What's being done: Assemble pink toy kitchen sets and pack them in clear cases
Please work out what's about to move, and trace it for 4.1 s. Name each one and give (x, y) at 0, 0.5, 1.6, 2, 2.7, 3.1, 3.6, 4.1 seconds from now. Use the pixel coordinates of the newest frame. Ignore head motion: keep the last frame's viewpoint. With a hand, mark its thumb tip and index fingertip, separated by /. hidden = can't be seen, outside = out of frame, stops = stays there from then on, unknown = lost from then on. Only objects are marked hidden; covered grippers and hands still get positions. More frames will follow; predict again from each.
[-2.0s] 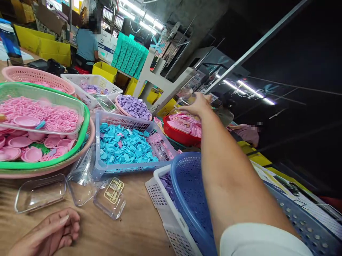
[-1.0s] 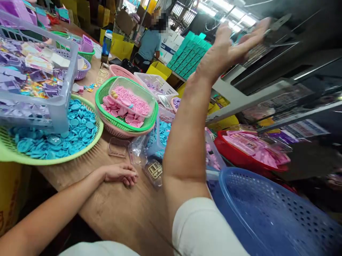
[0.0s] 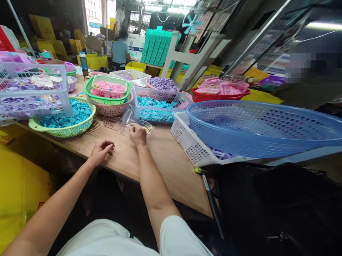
clear plastic case: (126, 129) (127, 128) (127, 127) (127, 127) (122, 135) (157, 126) (151, 132) (150, 128)
left hand: (114, 145)/(113, 145) (126, 129)/(128, 128) (97, 149)/(99, 142) (97, 147)/(99, 142) stops
right hand: (130, 127)/(128, 127) (151, 129)/(149, 129) unknown

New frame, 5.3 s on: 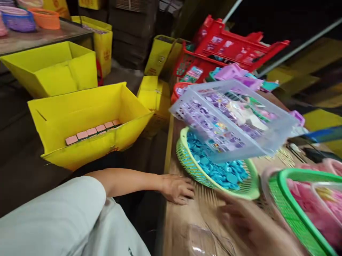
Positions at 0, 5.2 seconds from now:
left hand: (183, 203)/(187, 199) (203, 199)/(227, 212)

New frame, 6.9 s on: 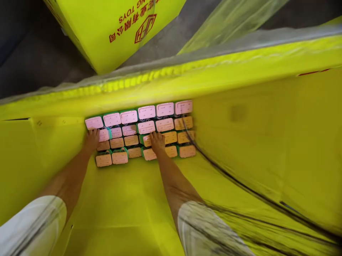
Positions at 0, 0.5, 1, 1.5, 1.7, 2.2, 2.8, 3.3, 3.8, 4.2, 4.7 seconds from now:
pink and teal toy kitchen: (103, 135) (101, 137) outside hidden hidden hidden hidden hidden hidden hidden hidden
pink and teal toy kitchen: (150, 140) (145, 141) hidden outside hidden hidden hidden hidden hidden hidden hidden

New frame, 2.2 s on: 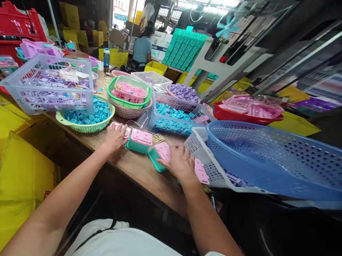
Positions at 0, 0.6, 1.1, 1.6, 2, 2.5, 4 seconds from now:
pink and teal toy kitchen: (119, 132) (119, 132) (128, 129) (134, 134) (140, 139) (140, 137) (136, 138)
pink and teal toy kitchen: (140, 141) (136, 148) (138, 152) (117, 142) (120, 132) (121, 125) (121, 125)
pink and teal toy kitchen: (160, 156) (163, 152) (163, 152) (163, 152) (163, 152) (166, 145) (160, 145)
pink and teal toy kitchen: (199, 173) (199, 173) (199, 173) (199, 173) (199, 173) (199, 173) (191, 166)
left hand: (128, 138)/(127, 125) (119, 137)/(118, 128) (144, 162)/(139, 140) (112, 153)/(119, 140) (116, 140)/(121, 131) (136, 142)/(139, 128) (131, 141)/(136, 127)
right hand: (159, 157)/(167, 143) (132, 147)/(143, 141) (126, 128)/(127, 119) unknown

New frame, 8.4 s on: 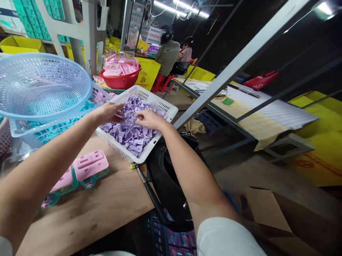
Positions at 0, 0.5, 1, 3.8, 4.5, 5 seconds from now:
handful of purple toy parts: hidden hidden hidden hidden (132, 104) (116, 101)
left hand: (125, 103)/(125, 110) (120, 113)/(117, 112) unknown
right hand: (135, 123)/(132, 120) (150, 114)/(148, 112) (148, 115)/(155, 108) (140, 110)/(139, 109) (134, 117)/(130, 115) (132, 120)/(129, 116)

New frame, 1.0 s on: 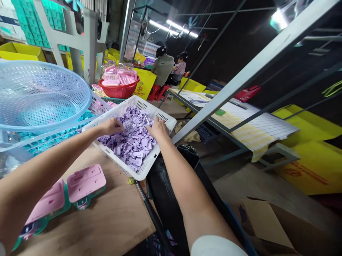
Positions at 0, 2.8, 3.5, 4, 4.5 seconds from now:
handful of purple toy parts: hidden hidden (131, 114) (116, 112) outside
right hand: (148, 126)/(155, 119) (140, 121)/(138, 120) (133, 127)/(130, 125) (131, 130)/(128, 126) (139, 126)/(131, 125)

